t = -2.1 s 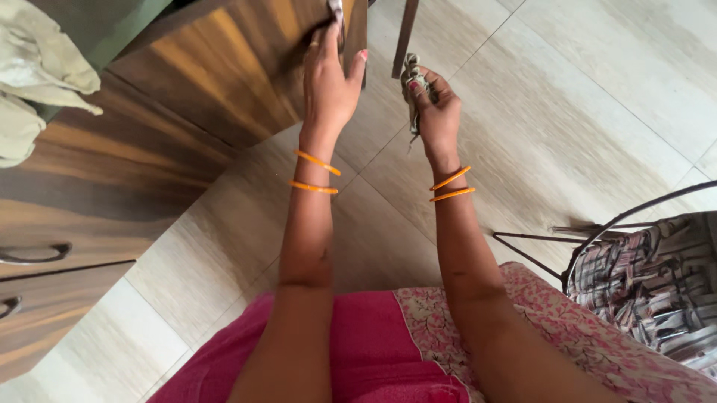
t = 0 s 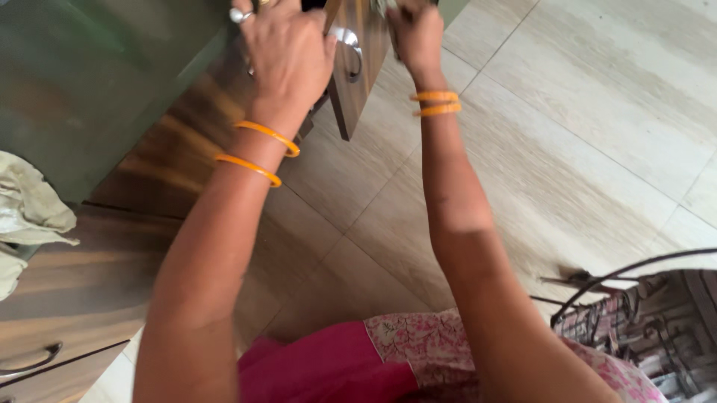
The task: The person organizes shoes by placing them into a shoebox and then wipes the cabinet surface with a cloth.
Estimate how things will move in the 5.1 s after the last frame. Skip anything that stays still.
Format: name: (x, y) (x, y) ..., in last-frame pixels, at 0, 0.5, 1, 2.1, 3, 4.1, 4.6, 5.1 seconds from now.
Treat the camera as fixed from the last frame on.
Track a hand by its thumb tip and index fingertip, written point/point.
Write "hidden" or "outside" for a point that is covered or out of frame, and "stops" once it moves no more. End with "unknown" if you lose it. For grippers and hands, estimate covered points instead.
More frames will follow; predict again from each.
small beige wiping cloth: (389, 13) (390, 30) (377, 13) hidden outside (365, 30) (360, 56) (367, 71)
wooden cabinet door with metal handle: (358, 62) (345, 47) (337, 35) (351, 26) stops
left hand: (334, 37)/(319, 13) (307, 13)/(286, 5) outside outside outside unknown
right hand: (393, 12)/(399, 10) (396, 19)/(396, 6) (381, 1)/outside unknown

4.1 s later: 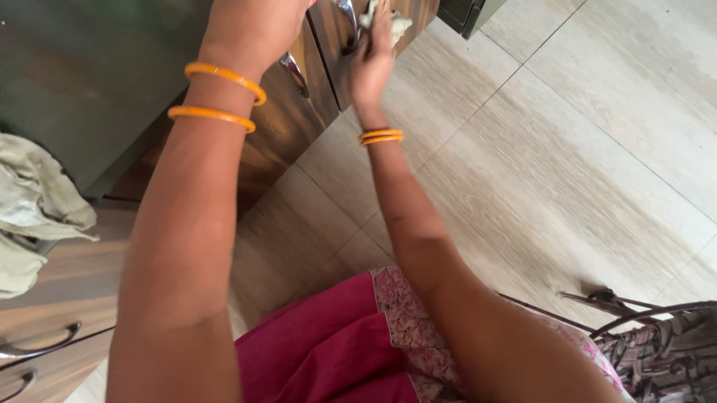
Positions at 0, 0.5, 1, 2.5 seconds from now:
small beige wiping cloth: (387, 22) (381, 49) (389, 64) (390, 54)
right hand: (372, 41)/(383, 12) (378, 53)/(386, 37) (387, 68)/(396, 52) (386, 62)/(399, 40)

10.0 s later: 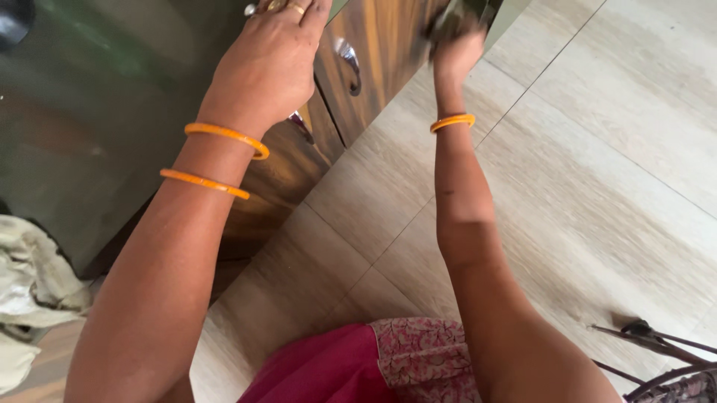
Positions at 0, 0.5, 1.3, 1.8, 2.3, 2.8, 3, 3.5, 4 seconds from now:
small beige wiping cloth: (448, 25) (406, 77) (352, 144) (406, 47) (337, 171) (380, 77) (387, 92) (352, 121) (400, 75)
left hand: (298, 47)/outside (296, 47)/outside (281, 57)/(290, 50) (285, 59)/(298, 40) (279, 56)/(290, 45) (291, 60)/(301, 47) (292, 57)/(304, 45) (292, 59)/(303, 46) (295, 56)/(304, 52)

